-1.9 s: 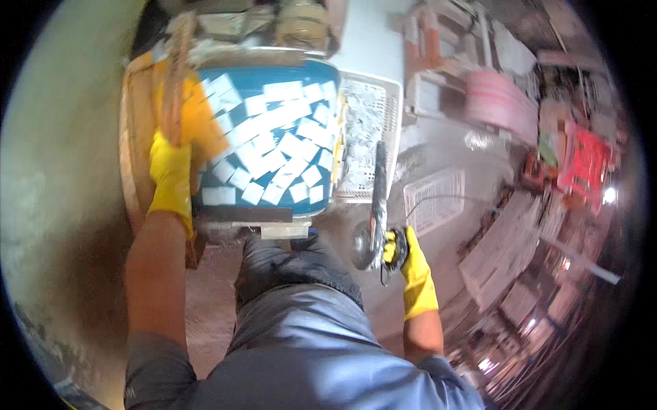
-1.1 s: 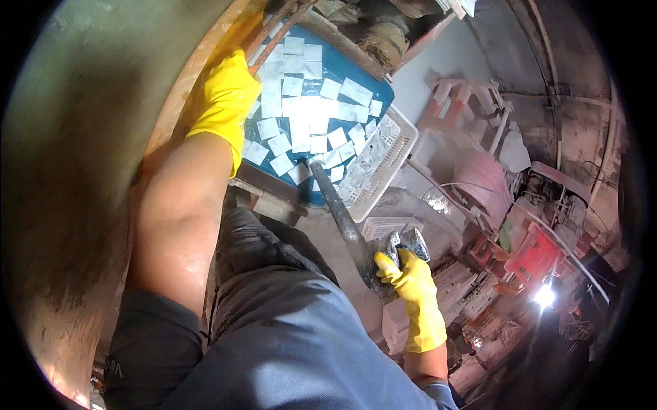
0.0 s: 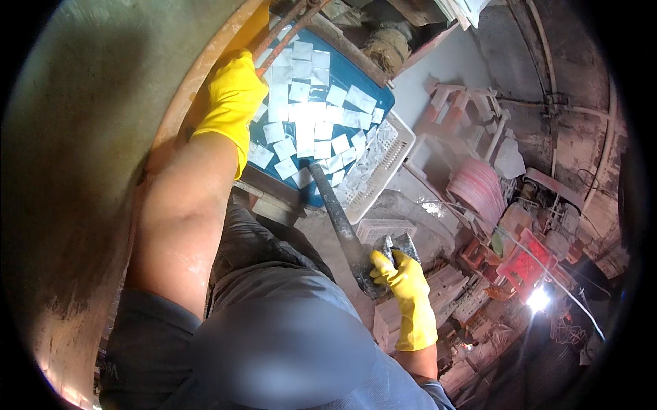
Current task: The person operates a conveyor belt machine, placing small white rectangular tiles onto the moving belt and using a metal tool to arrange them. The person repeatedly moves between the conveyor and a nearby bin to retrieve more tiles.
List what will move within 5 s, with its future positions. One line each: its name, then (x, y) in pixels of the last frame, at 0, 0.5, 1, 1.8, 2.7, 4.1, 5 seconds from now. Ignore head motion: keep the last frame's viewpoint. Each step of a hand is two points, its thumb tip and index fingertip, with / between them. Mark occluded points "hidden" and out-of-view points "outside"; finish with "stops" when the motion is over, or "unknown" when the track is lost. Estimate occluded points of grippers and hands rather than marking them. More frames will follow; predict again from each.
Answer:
black handheld electric air blower: (363, 254) (360, 258) (359, 257) (363, 242) (362, 227) (320, 271) (287, 282)
left hand: (260, 77)/(245, 56) (258, 74)/(244, 55) (254, 73)/(240, 54) (252, 75)/(236, 54) (251, 76)/(234, 52) (252, 67)/(236, 50) (251, 63)/(237, 48)
right hand: (375, 255)/(378, 258) (372, 260)/(375, 264) (374, 259)/(376, 263) (378, 243)/(381, 248) (378, 225)/(381, 232) (332, 273)/(336, 278) (300, 287)/(299, 289)

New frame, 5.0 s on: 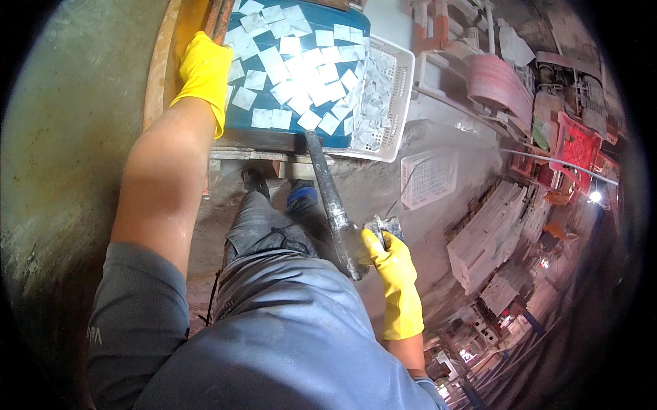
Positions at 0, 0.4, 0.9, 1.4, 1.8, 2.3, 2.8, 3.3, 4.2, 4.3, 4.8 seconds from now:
black handheld electric air blower: (349, 235) (347, 235) (345, 237) (342, 235) (345, 228) (358, 223) (360, 207) (362, 176) (381, 187) (383, 190) (390, 188)
left hand: (225, 45)/(206, 41) (226, 45)/(205, 42) (223, 46)/(204, 42) (220, 46)/(201, 44) (211, 48)/(195, 44) (204, 48)/(191, 44) (207, 47)/(196, 39) (205, 50)/(190, 43) (196, 58)/(174, 51) (200, 56)/(177, 50) (199, 54)/(178, 47)
right hand: (364, 234)/(365, 238) (362, 233)/(362, 240) (360, 235)/(359, 242) (359, 234)/(360, 240) (362, 224)/(362, 233) (373, 213)/(365, 226) (373, 189)/(367, 207) (377, 155)/(372, 176) (396, 176)/(390, 191) (401, 180)/(393, 194) (410, 179)/(401, 188)

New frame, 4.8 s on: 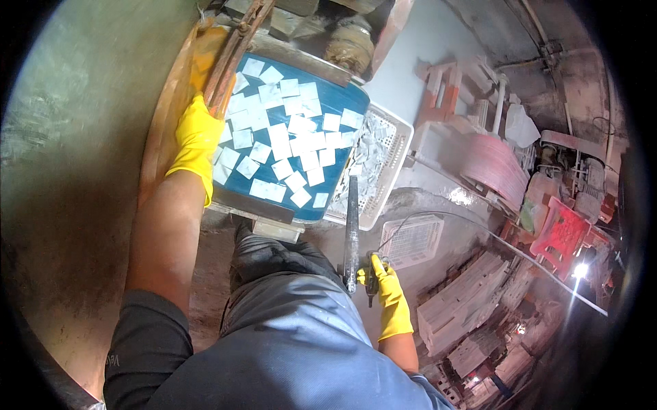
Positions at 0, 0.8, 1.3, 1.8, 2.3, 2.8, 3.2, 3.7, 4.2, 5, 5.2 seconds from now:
black handheld electric air blower: (356, 260) (348, 256) (342, 265) (339, 267) (339, 264) (343, 257) (343, 260) (341, 261) stops
right hand: (374, 257)/(367, 262) (358, 261)/(360, 268) (355, 265)/(357, 272) (353, 267)/(355, 274) (354, 265)/(358, 269) (359, 260)/(364, 264) (358, 261)/(364, 265) (355, 264)/(360, 268) stops

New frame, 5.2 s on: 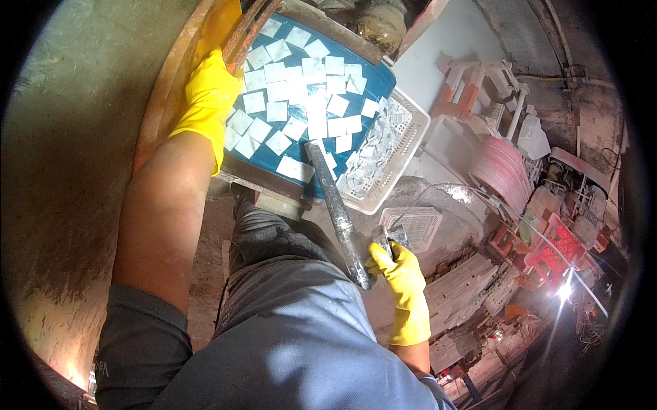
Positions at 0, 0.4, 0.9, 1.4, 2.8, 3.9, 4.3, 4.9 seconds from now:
black handheld electric air blower: (357, 242) (355, 242) (351, 244) hidden (322, 260) (317, 258) (325, 241) (364, 122)
left hand: (241, 70)/(222, 56) (240, 70)/(220, 55) (240, 70)/(221, 55) (241, 67)/(224, 52) (249, 63)/(232, 50) (257, 64)/(244, 53) (255, 68)/(238, 56) (248, 83)/(231, 59)

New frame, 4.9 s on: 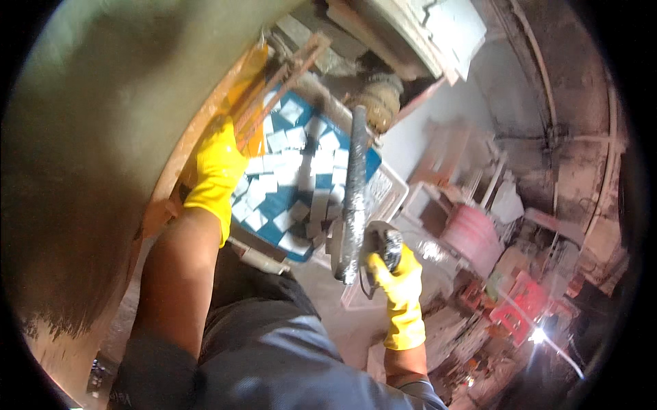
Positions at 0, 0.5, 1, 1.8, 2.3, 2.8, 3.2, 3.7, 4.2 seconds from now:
black handheld electric air blower: (360, 228) outside outside outside outside outside outside hidden hidden
left hand: (242, 148)/(228, 118) (245, 155)/(227, 126) (239, 155)/(224, 125) (235, 134)/(226, 117) (242, 184)/(225, 155) (172, 299)/(164, 289) (181, 328)/(176, 324) (114, 305)/(112, 304) (70, 294)/(70, 294)
right hand: (374, 258)/(385, 239) outside (419, 24)/(407, 20) (289, 235)/(308, 248) (304, 236)/(319, 244) (302, 231)/(316, 219) (221, 263)/(228, 259) (73, 243)/(66, 220) (28, 164)/(24, 141)

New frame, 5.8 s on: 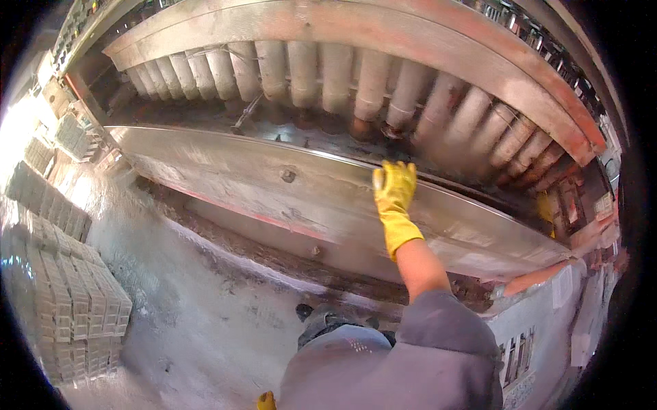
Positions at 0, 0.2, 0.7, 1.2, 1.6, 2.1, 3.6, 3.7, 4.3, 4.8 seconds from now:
long hinged metal splash guard panel: (308, 193) (311, 188) (319, 196) (319, 196) (342, 212) (367, 250) (380, 258) (381, 259) (373, 257) (375, 252)
left hand: (274, 383)/(270, 385) (260, 377)/(257, 381) (203, 339)/(199, 340) (264, 236)/(260, 225) (366, 166)/(371, 148) (383, 156)/(381, 144) (390, 150)/(385, 135) (392, 150)/(386, 135) (389, 161)/(382, 143) (394, 174)/(387, 156)
right hand: (383, 171)/(391, 165) (338, 163)/(349, 152) (388, 216)/(406, 198) (475, 213)/(487, 203) (494, 207)/(493, 222) (496, 223)/(499, 234) (501, 228)/(500, 240) (501, 229)/(500, 242) (500, 227)/(499, 241) (494, 235)/(498, 242)

